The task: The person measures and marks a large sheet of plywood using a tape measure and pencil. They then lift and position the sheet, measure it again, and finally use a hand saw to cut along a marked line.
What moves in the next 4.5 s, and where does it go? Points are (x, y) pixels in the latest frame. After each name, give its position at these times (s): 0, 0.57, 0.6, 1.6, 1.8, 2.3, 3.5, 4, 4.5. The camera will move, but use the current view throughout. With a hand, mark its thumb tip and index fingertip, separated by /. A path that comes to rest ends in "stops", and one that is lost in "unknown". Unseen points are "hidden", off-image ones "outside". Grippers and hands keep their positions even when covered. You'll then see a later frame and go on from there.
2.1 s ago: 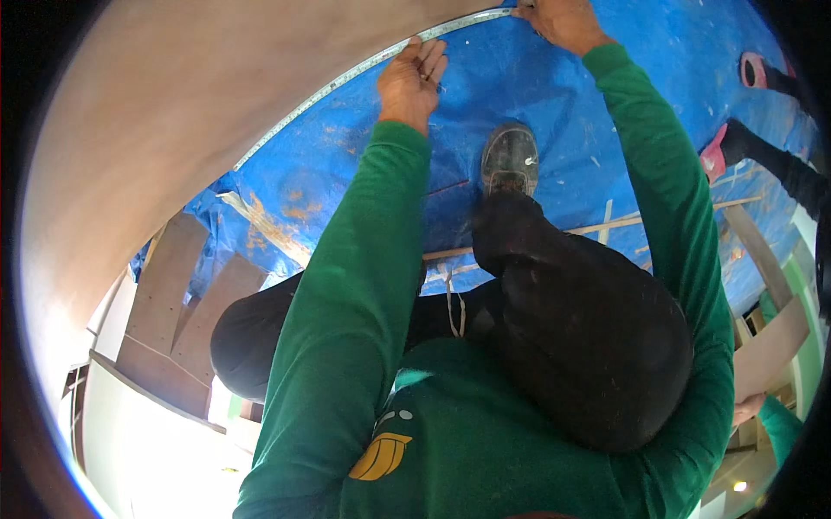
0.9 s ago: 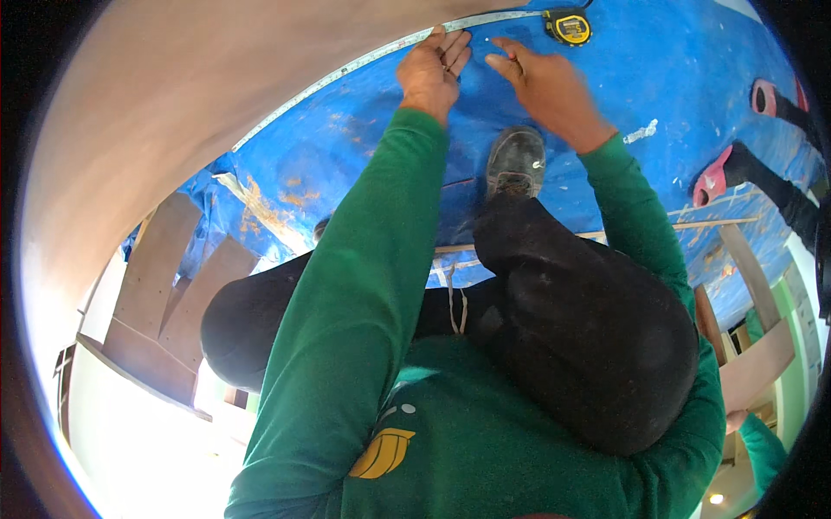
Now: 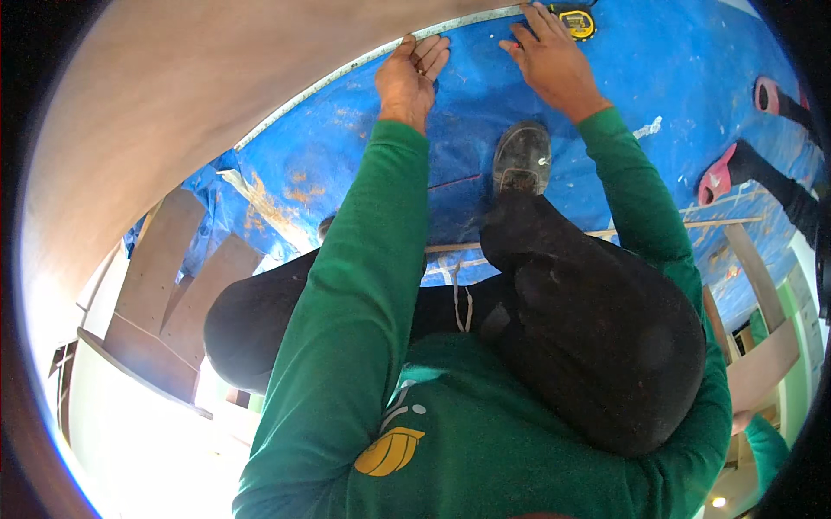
right hand: (513, 44)/(526, 26) (527, 50)/(532, 33) (528, 50)/(533, 33) (469, 38)/(467, 26) (463, 33)/(464, 23) (464, 30)/(463, 23) (463, 34)/(457, 20) (469, 33)/(461, 21) (472, 31)/(465, 21)

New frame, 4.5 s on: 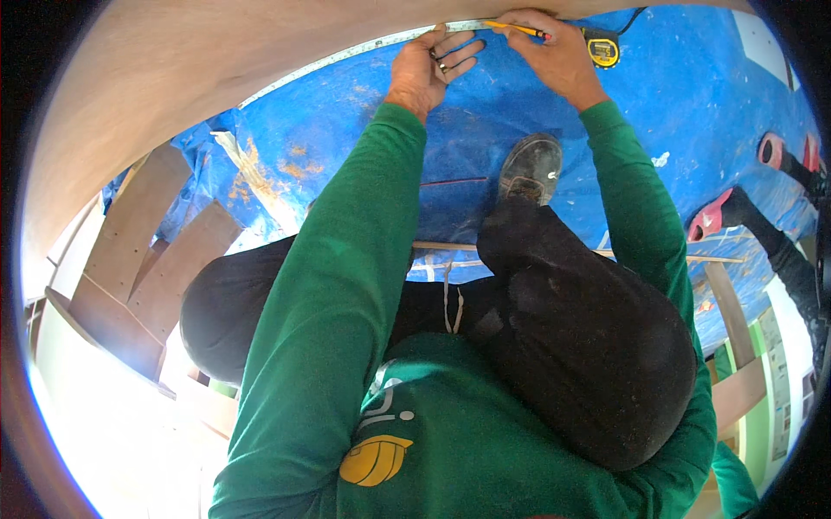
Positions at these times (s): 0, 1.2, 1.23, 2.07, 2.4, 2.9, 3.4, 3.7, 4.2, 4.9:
yellow pencil: (518, 29) (536, 30) (537, 31) (515, 31) stops
right hand: (509, 34)/(504, 22) (530, 35)/(523, 24) (529, 36)/(523, 24) (505, 33)/(503, 19) stops

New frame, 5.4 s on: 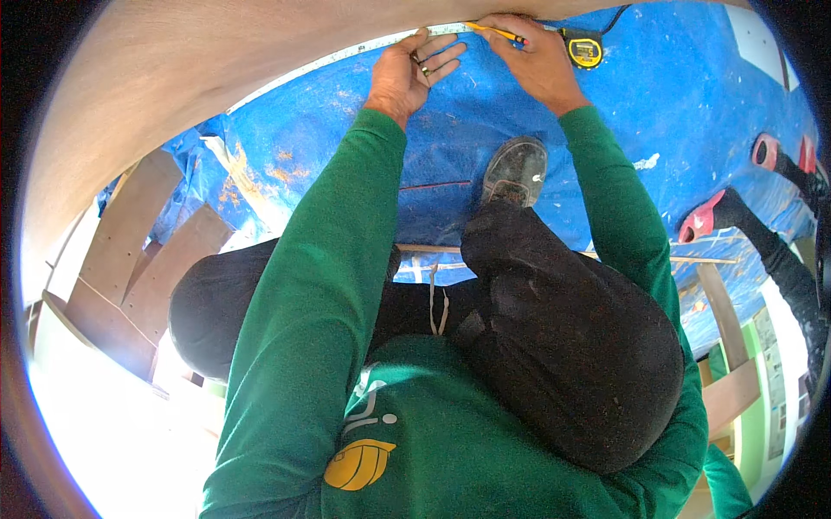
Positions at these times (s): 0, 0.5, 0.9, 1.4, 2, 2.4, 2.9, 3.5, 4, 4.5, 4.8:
yellow and black tape measure: (583, 49) (584, 50) (583, 51) (582, 50) (583, 51) (582, 51) (575, 88) (792, 363) hidden hidden hidden
yellow pencil: (496, 32) (497, 33) (487, 47) (496, 37) (497, 59) (627, 56) (584, 50) hidden hidden hidden hidden
left hand: (423, 30)/(438, 30) (423, 29)/(439, 30) (422, 29)/(439, 28) (423, 30)/(437, 29) (424, 29)/(439, 29) (422, 32)/(437, 29) (423, 73)/(436, 69) unknown
right hand: (486, 34)/(485, 21) (487, 35)/(485, 22) (482, 52)/(473, 31) (494, 64)/(489, 44) (486, 59)/(482, 41) (554, 58)/(590, 41) (564, 84)/(570, 66) (779, 192)/(794, 182) unknown

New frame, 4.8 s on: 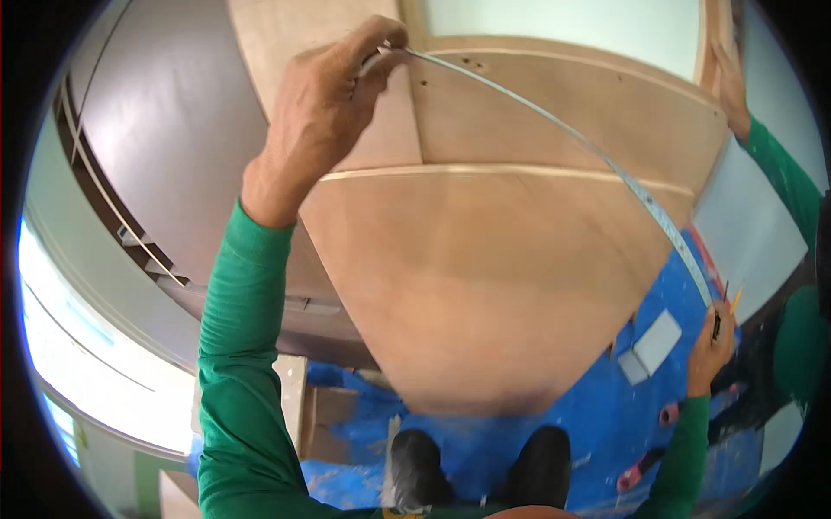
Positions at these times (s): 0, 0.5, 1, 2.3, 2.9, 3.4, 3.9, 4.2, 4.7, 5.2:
yellow and black tape measure: (715, 324) hidden (788, 163) (721, 114) (731, 129) (730, 134) (743, 138) (745, 141) (784, 237) (545, 442)
yellow pencil: (736, 301) (814, 244) hidden hidden hidden hidden hidden hidden (754, 210) (529, 400)
left hand: (395, 49)/(395, 33) (412, 70)/(424, 58) (390, 71)/(409, 64) (388, 74)/(398, 68) (381, 75)/(381, 79) (381, 75)/(378, 76) (386, 73)/(383, 73) (392, 72)/(385, 76) (417, 199)/(430, 191) (505, 444)/(526, 437)
right hand: (714, 309)/(718, 302) (801, 269)/(803, 260) (792, 168)/(794, 169) (767, 127)/(769, 133) (762, 136)/(765, 141) (753, 138)/(757, 146) (751, 145)/(755, 153) (752, 149)/(755, 154) (755, 262)/(753, 237) (509, 457)/(514, 433)

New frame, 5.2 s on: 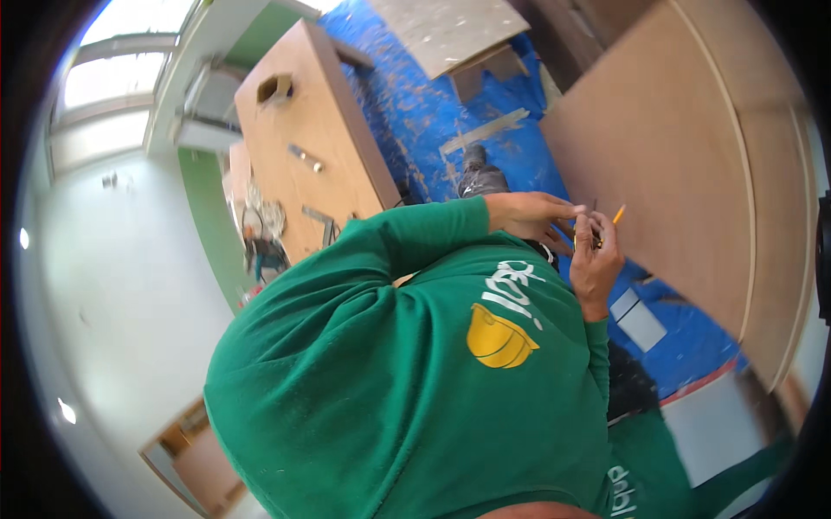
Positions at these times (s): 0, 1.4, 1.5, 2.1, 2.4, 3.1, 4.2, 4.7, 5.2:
yellow pencil: (617, 217) hidden hidden hidden (706, 344) hidden hidden hidden hidden
large plywood sheet: (662, 169) (662, 169) (662, 169) (662, 150) (653, 171) (629, 219) (521, 449) (459, 388) (457, 362)
left hand: (581, 211)/(585, 223) (439, 111)/(422, 92) (457, 99)/(442, 76) (642, 34)/(636, 27) (630, 39)/(624, 36) (638, 142)/(659, 118) unknown
right hand: (579, 217)/(590, 214) (602, 219)/(597, 224) (620, 242)/(614, 247) (722, 313)/(718, 306) (716, 314)/(706, 315) (607, 431)/(613, 421) (278, 454)/(295, 454) (315, 318)/(321, 316) (414, 285)/(414, 278)

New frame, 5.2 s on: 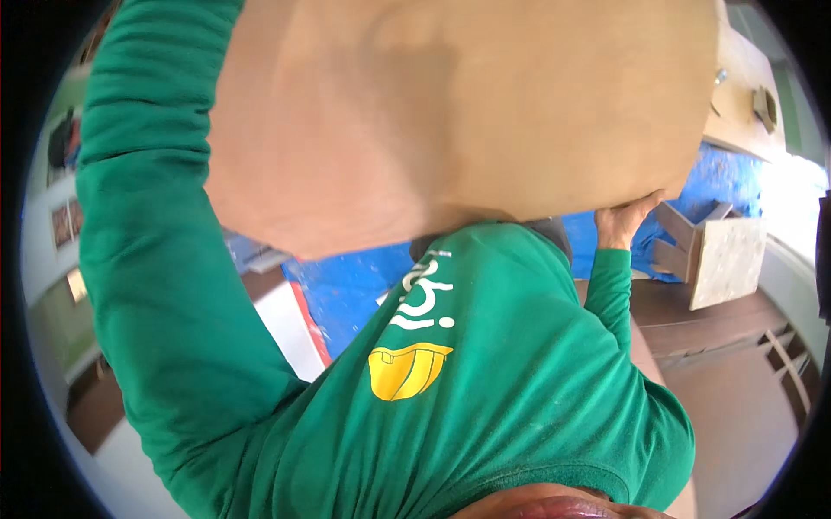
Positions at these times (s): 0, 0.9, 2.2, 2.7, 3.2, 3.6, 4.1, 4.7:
large plywood sheet: (454, 117) (463, 175) (454, 154) (442, 161) (398, 145) (391, 127) (402, 115) (392, 241)
orange and black hand saw: (477, 52) (477, 52) (439, 26) (404, 6) stops
right hand: (669, 195)/(642, 162) (587, 284)/(575, 285) (566, 262)/(551, 264) (545, 256)/(533, 255) (536, 223)/(526, 226) (524, 181)/(515, 182) (465, 207)/(465, 217) (418, 301)/(411, 302)

